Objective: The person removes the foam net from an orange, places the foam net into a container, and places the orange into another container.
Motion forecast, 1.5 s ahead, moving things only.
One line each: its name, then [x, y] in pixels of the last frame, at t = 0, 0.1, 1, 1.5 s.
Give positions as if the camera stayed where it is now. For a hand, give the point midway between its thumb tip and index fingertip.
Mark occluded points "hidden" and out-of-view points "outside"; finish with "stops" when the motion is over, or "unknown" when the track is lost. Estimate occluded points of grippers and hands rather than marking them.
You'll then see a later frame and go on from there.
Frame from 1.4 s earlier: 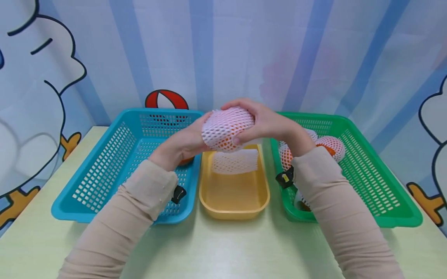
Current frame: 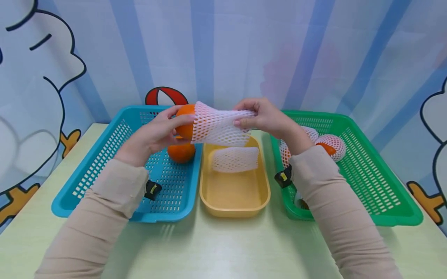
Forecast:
orange: [191, 122] [188, 123] [159, 130] [154, 139]
white foam net: [221, 126] [223, 128] [231, 145] [231, 147]
left hand: [197, 114] [194, 115] [164, 123] [160, 130]
right hand: [232, 122] [232, 124] [241, 133] [243, 126]

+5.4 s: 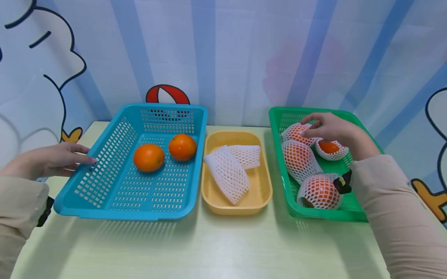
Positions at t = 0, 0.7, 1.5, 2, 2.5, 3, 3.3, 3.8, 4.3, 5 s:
orange: [297, 156] [297, 156] [297, 156] [296, 155] [296, 154] [299, 148] [301, 145] [305, 138] [308, 134] [307, 130]
white foam net: [300, 161] [300, 161] [300, 161] [300, 162] [301, 160] [303, 154] [304, 150] [308, 143] [311, 140] [309, 136]

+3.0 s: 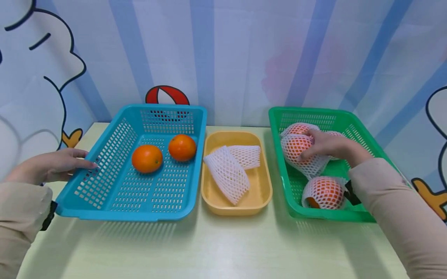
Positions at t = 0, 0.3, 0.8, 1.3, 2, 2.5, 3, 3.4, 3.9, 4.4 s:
orange: [299, 148] [301, 144] [305, 138] [308, 134] [307, 130] [299, 129] [295, 128] [292, 128] [287, 127] [282, 125]
white foam net: [303, 154] [304, 150] [308, 143] [311, 139] [309, 136] [301, 134] [297, 133] [294, 131] [289, 130] [284, 129]
right hand: [292, 145] [294, 140] [297, 136] [301, 132] [298, 128] [292, 128] [289, 126] [286, 126] [282, 125] [277, 124]

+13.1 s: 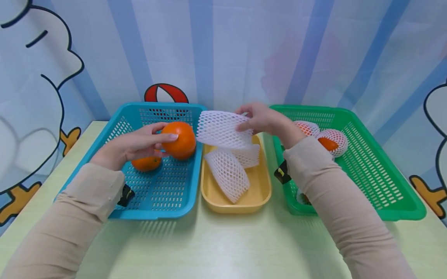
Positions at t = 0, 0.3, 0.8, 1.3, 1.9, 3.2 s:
orange: hidden [175, 144] [174, 149] [175, 163] [177, 170] [177, 171]

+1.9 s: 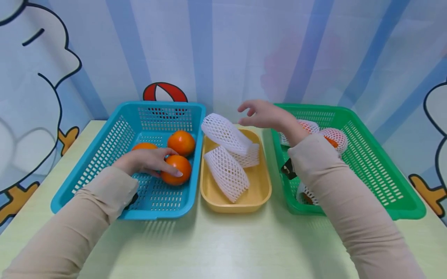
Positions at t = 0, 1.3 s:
left hand: [184, 164] [160, 144]
right hand: [237, 120] [258, 117]

